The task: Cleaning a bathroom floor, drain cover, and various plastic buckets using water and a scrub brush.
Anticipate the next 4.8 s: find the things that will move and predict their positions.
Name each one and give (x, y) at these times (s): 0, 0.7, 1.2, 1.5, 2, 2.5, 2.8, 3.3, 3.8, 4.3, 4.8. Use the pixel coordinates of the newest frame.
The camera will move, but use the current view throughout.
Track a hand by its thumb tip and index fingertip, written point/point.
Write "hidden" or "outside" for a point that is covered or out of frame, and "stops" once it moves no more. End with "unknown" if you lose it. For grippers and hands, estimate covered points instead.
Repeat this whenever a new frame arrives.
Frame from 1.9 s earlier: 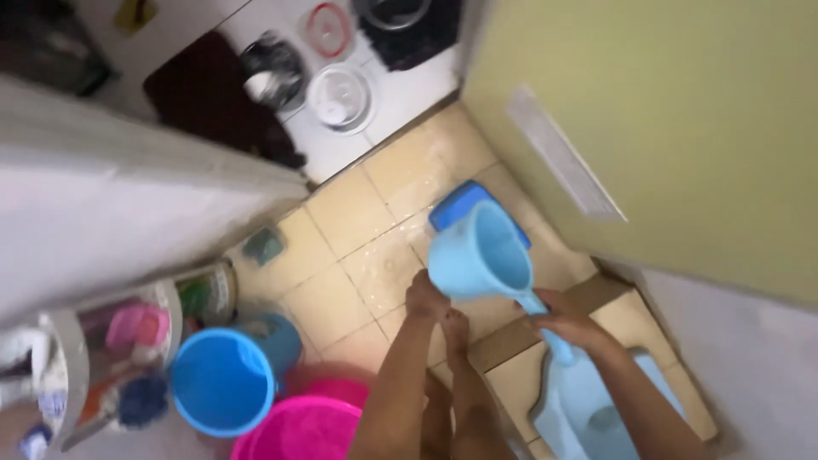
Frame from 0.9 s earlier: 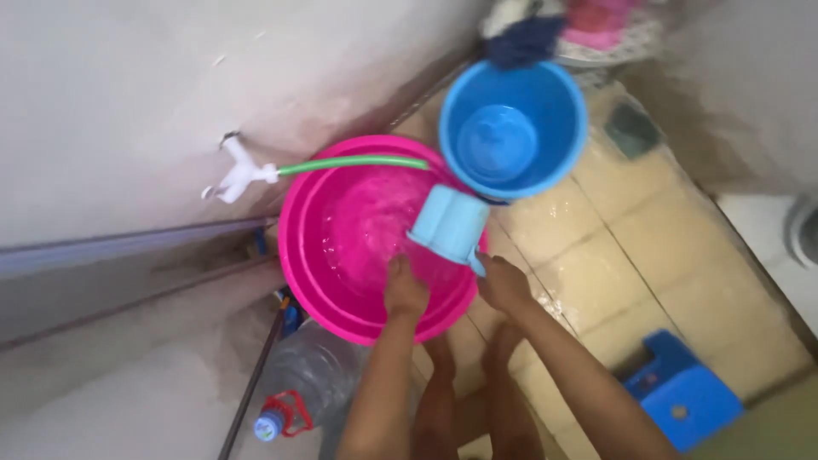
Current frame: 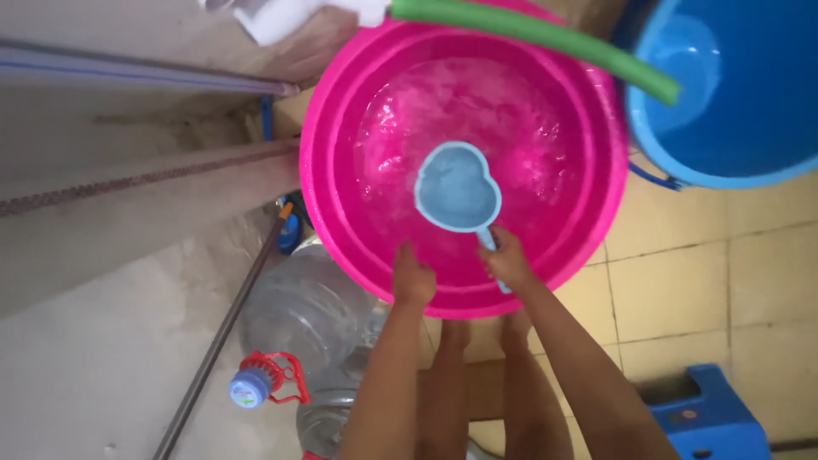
light blue heart-shaped water dipper: (458, 189) outside outside outside outside outside outside outside outside outside outside
left hand: (423, 262)/(405, 240) (572, 136)/(571, 4) (588, 181)/(591, 90) outside outside outside outside outside outside outside outside
right hand: (480, 248)/(479, 234) (760, 390)/(767, 362) outside outside outside outside outside outside outside outside outside

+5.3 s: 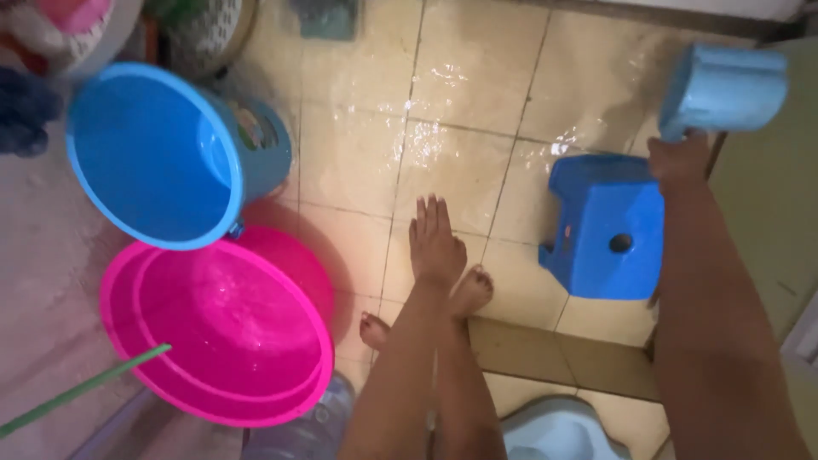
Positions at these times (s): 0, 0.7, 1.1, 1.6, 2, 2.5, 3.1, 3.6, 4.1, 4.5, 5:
light blue heart-shaped water dipper: (722, 89) (371, 217) (212, 307) (260, 290) (262, 338) (295, 356) (653, 259) (812, 124) (535, 58) (480, 87) (433, 141)
left hand: (453, 240)/(437, 199) (307, 314)/(280, 286) (265, 362)/(243, 353) (261, 364)/(240, 361) (300, 369)/(285, 372) (280, 339)/(247, 328) (337, 269)/(288, 203) (475, 181)/(484, 105) (341, 168)/(319, 110) (307, 199)/(278, 152) (222, 273)/(204, 245)
right hand: (654, 140)/(677, 120) (405, 314)/(410, 294) (280, 323)/(265, 309) (298, 321)/(293, 302) (308, 359)/(309, 349) (360, 439)/(353, 421) (614, 437)/(617, 404) (803, 245)/(778, 253) (528, 134)/(554, 135) (526, 166)/(517, 188) (407, 188)/(408, 180)

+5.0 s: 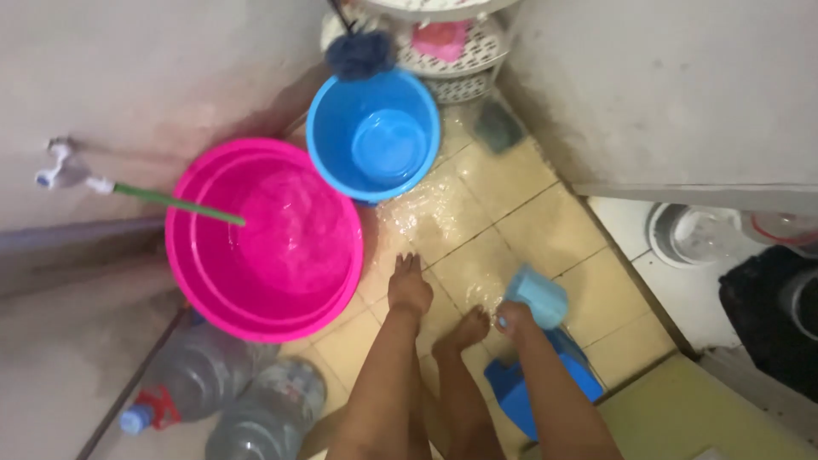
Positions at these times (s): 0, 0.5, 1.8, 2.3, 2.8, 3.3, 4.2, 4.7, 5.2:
light blue heart-shaped water dipper: (537, 298) (448, 276) (319, 290) (420, 236) (554, 213) (579, 259) (562, 225) (448, 231) (413, 218)
blue plastic bucket: (373, 133) (373, 133) (373, 133) (373, 133) (395, 189) (428, 280) (418, 270) (391, 293) (365, 302)
left hand: (422, 283)/(415, 255) (352, 308)/(346, 282) (266, 335)/(247, 325) (305, 235)/(285, 217) (399, 265)/(405, 255) (407, 252)/(409, 243) (381, 257)/(378, 247) (361, 259)/(359, 254) (342, 251)/(347, 250)
right hand: (497, 305)/(502, 302) (428, 303)/(428, 310) (319, 308)/(320, 300) (401, 292)/(406, 287) (497, 282)/(504, 281) (552, 309)/(546, 316) (537, 279)/(540, 288) (449, 286)/(456, 284) (402, 283)/(416, 277)

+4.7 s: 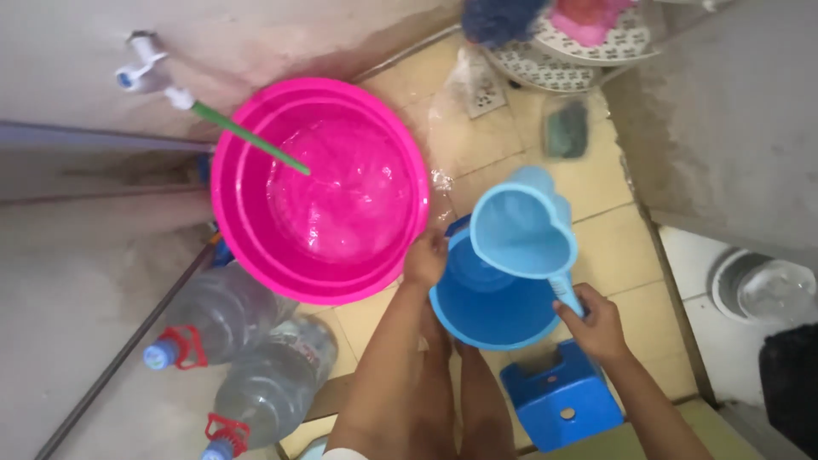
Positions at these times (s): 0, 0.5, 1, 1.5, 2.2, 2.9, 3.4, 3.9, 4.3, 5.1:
light blue heart-shaped water dipper: (524, 229) (497, 205) (463, 294) (398, 228) (346, 179) (359, 156) stops
blue plastic bucket: (495, 296) (475, 302) (472, 280) (472, 280) (472, 280) (509, 274) (496, 274) (472, 259) stops
left hand: (446, 240)/(442, 232) (434, 228)/(435, 226) (371, 282)/(353, 259) (331, 260)/(331, 257) (366, 249)/(348, 234) (438, 268)/(429, 264) (495, 234)/(484, 228) (495, 148)/(472, 132) (448, 131)/(420, 113) (444, 132)/(421, 118)
right hand: (556, 304)/(562, 302) (520, 292)/(534, 289) (526, 336)/(526, 321) (446, 271)/(452, 255) (465, 232)/(473, 202) (555, 244)/(556, 218) (540, 239)/(542, 231) (516, 142)/(510, 129) (501, 103)/(488, 97) (495, 87)/(495, 90)

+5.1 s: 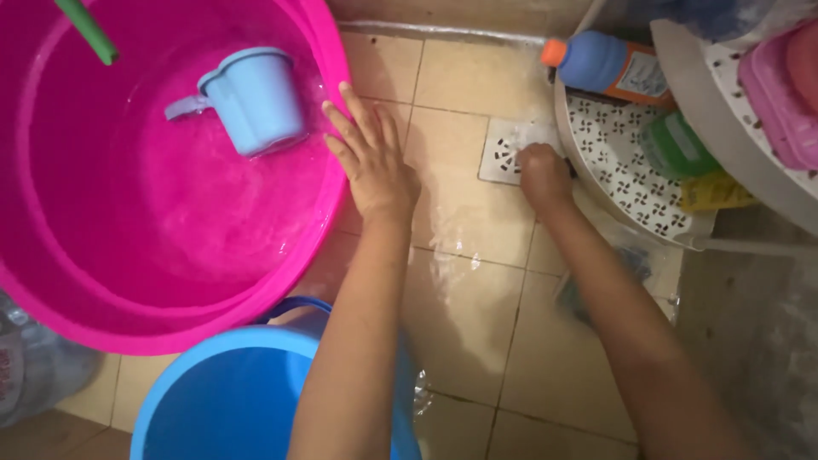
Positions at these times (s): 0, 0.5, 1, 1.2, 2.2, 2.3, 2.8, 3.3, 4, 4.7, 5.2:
small clump of debris: (520, 151) (519, 154) (510, 168) (508, 169) (503, 173) (501, 180) (555, 298) outside outside outside outside
left hand: (396, 155)/(372, 101) (387, 148)/(368, 96) (388, 147)/(372, 95) (386, 146)/(371, 93) (388, 145)/(374, 94) (392, 145)/(378, 93) (484, 215)/(481, 163) outside outside outside outside
right hand: (526, 160)/(523, 164) (528, 161)/(528, 156) (514, 180)/(508, 178) (510, 182)/(509, 184) (504, 189)/(500, 192) (503, 190)/(497, 192) (554, 288)/(553, 284) outside outside outside outside

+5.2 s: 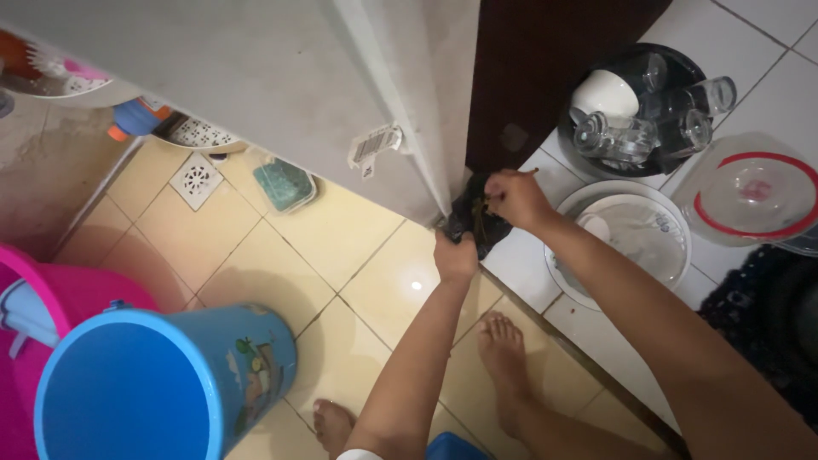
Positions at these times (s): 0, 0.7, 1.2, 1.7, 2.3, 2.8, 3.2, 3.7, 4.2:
blue plastic bucket: (156, 387) (156, 387) (156, 387) (156, 387) (156, 387) (156, 387) (156, 330) (148, 249) (94, 229)
small black plastic bag: (476, 215) (490, 208) (492, 196) (500, 175) (539, 185) (539, 185) (539, 185) hidden hidden
clear plastic tub with green scouring pad: (284, 184) (284, 184) (284, 184) (284, 184) (284, 184) (288, 173) (297, 151) (299, 134) (299, 134)
left hand: (467, 233)/(450, 228) (473, 231)/(459, 225) (495, 226)/(474, 211) (481, 224)/(457, 213) (281, 263)/(259, 252) (160, 314)/(100, 349) (87, 258)/(37, 261) (91, 306)/(64, 297) (61, 317)/(18, 318)
right hand: (492, 202)/(489, 190) (500, 156)/(503, 147) (498, 138)/(502, 129) (524, 187)/(522, 181) (382, 268)/(377, 253) (288, 225)/(265, 218) (293, 200)/(293, 197) (166, 202)/(178, 187) (100, 190)/(102, 168)

